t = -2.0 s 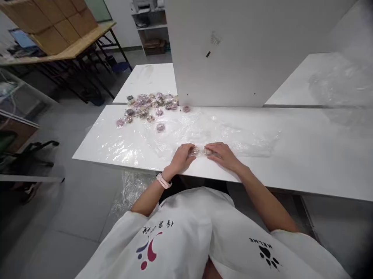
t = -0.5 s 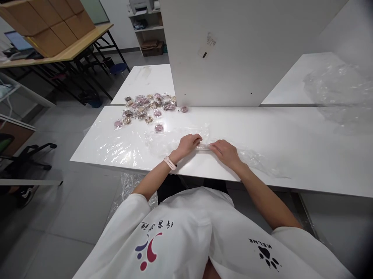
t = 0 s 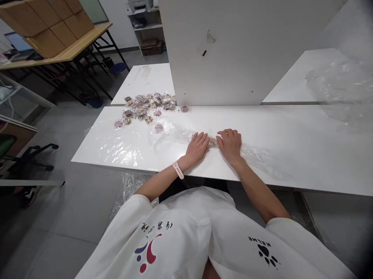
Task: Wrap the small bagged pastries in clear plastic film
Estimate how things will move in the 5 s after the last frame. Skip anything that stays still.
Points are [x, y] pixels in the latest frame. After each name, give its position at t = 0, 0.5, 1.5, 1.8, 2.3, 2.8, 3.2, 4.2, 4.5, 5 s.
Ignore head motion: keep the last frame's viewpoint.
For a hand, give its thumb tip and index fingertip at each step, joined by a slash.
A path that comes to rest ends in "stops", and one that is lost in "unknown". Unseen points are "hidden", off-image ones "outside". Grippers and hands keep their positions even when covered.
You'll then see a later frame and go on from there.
film-wrapped pastry bundle: [213, 142] [216, 143] [212, 144] [211, 138] [209, 133] hidden hidden [273, 97] stops
clear plastic film sheet: hidden hidden hidden hidden hidden hidden hidden [339, 134] [292, 137] [220, 140]
left hand: [206, 145]/[210, 137] [212, 153]/[213, 141] [203, 150]/[210, 141] [207, 139]/[209, 139] [208, 125]/[209, 121] [202, 122]/[204, 119] [203, 123]/[204, 119] [218, 139]/[221, 136] [216, 143]/[219, 137] [194, 155]/[187, 143]
right hand: [219, 136]/[217, 138] [221, 143]/[217, 138] [212, 149]/[209, 145] [212, 144]/[208, 135] [210, 137]/[208, 129] unknown

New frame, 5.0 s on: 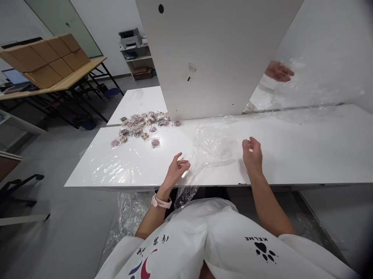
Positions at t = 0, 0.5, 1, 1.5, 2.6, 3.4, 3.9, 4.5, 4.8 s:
clear plastic film sheet: [213, 147] [202, 147] [222, 152] [225, 152] [218, 149] stops
round pink bagged pastry: [155, 143] [155, 143] [155, 143] [155, 143] hidden hidden hidden [214, 163] [211, 163]
golden-brown bagged pastry: [145, 136] [145, 136] [145, 136] [145, 136] hidden hidden [226, 158] stops
left hand: [191, 164]/[183, 153] [183, 160]/[180, 163] [163, 170]/[168, 165] [185, 161]/[183, 153] [149, 135]/[150, 132] [173, 140]/[181, 133] [228, 176]/[232, 160] [211, 167]/[216, 160] [212, 178]/[214, 170]
right hand: [240, 143]/[245, 139] [223, 152]/[221, 149] [279, 153]/[289, 146] [270, 168]/[270, 160] [217, 154]/[215, 147] [230, 178]/[225, 172] [270, 172]/[272, 167] [239, 167]/[234, 160] [235, 179]/[232, 171]

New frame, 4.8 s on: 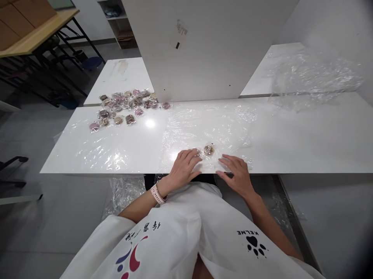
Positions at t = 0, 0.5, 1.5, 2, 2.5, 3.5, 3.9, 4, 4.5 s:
clear plastic film sheet: [209, 138] [207, 138] [208, 131] [209, 135] [212, 134] [213, 141] [212, 139] [219, 139] [222, 137]
round pink bagged pastry: [198, 153] [194, 157] [192, 148] [191, 145] [191, 143] [192, 138] hidden hidden hidden
left hand: [198, 167]/[200, 159] [175, 162]/[177, 164] [197, 158]/[203, 150] [191, 142]/[188, 140] [193, 146]/[197, 144] [185, 143]/[185, 140] [189, 133]/[193, 128] [198, 142]/[203, 135] [208, 154]/[209, 140]
right hand: [221, 168]/[219, 160] [225, 164]/[223, 166] [207, 154]/[201, 149] [214, 142]/[214, 146] [208, 150]/[206, 141] [202, 145]/[197, 139] [201, 145]/[197, 140] [201, 145]/[197, 142] [232, 146]/[234, 147]

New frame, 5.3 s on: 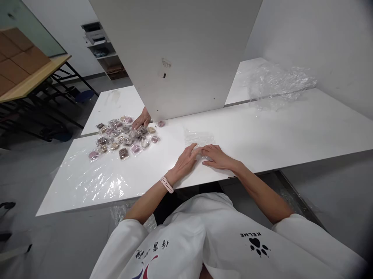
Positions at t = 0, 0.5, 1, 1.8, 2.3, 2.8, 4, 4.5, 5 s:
clear plastic film sheet: [199, 146] [199, 144] [199, 144] [234, 108] [231, 104] stops
clear plastic film sheet: hidden hidden hidden hidden hidden [263, 126] [206, 150] [191, 154] [198, 167]
loose heap of clear plastic film: [281, 85] [281, 85] [281, 85] [281, 85] [281, 85] [280, 118] [289, 139] [274, 137] [274, 137]
left hand: [195, 158]/[202, 149] [195, 146]/[193, 146] [195, 148]/[193, 145] [185, 134]/[184, 132] [186, 134]/[186, 132] [189, 135]/[189, 133] [167, 160]/[162, 158] [197, 183]/[197, 179] [214, 239]/[205, 233]
right hand: [202, 161]/[196, 155] [206, 146]/[205, 144] [207, 148]/[203, 144] [234, 112]/[234, 109] [245, 96]/[242, 94] [231, 147]/[228, 140] [326, 114]/[321, 118] [253, 130]/[242, 131] [193, 127]/[193, 126]

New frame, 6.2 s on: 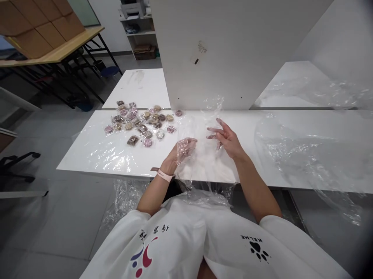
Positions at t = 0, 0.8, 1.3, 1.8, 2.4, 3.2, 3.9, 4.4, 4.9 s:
clear plastic film sheet: [204, 151] [205, 150] [205, 150] [205, 150] [205, 150] [211, 147] [212, 142] [210, 143] [209, 142]
pale bagged pastry: [160, 134] [160, 134] [160, 134] [160, 134] [160, 134] [160, 134] [182, 147] [199, 156] [199, 154]
small purple bagged pastry: [171, 129] [171, 129] [173, 127] [181, 125] [170, 131] [215, 163] [212, 161] [212, 158] [211, 155]
left hand: [192, 142]/[191, 141] [160, 134]/[158, 125] [176, 132]/[171, 118] [180, 130]/[182, 116] [175, 133]/[172, 119] [189, 182]/[190, 180] [205, 171]/[212, 161] [191, 153]/[190, 155] [193, 157]/[195, 154]
right hand: [214, 135]/[216, 119] [206, 139]/[205, 130] [208, 139]/[207, 132] [208, 138]/[207, 132] [207, 134]/[208, 126] [225, 188]/[218, 181] [217, 160]/[212, 154] [213, 158]/[213, 151] [219, 159]/[213, 155]

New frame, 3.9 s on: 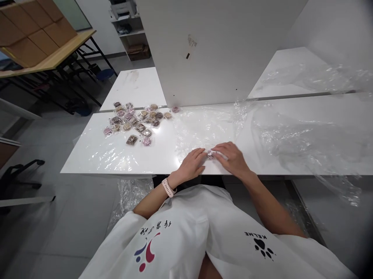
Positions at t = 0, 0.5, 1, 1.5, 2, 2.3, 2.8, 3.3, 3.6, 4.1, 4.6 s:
clear plastic film sheet: [209, 136] [207, 136] [206, 136] [206, 135] [204, 139] [206, 138] [217, 136] [219, 138] [209, 132] [203, 136] [199, 132]
pale bagged pastry: [180, 143] [197, 151] [197, 149] [197, 147] [196, 145] hidden hidden hidden hidden hidden hidden
small purple bagged pastry: [210, 154] [211, 151] [209, 149] [206, 147] [207, 146] [208, 145] [209, 145] [210, 147] hidden hidden hidden
left hand: [204, 164]/[210, 154] [190, 148]/[188, 150] [192, 152]/[194, 149] [195, 149]/[199, 144] [192, 139]/[191, 138] [181, 156]/[184, 156] [206, 149]/[206, 138] [206, 151]/[207, 140] [204, 153]/[208, 144] [194, 153]/[200, 144] [197, 138]/[195, 137]
right hand: [214, 153]/[210, 147] [211, 151]/[211, 144] [217, 152]/[211, 148] [208, 148]/[206, 143] [208, 139]/[206, 138] [199, 152]/[193, 145] [202, 153]/[194, 147] [228, 147]/[228, 148] [199, 149]/[195, 146] [204, 150]/[197, 144] [201, 146]/[199, 140]

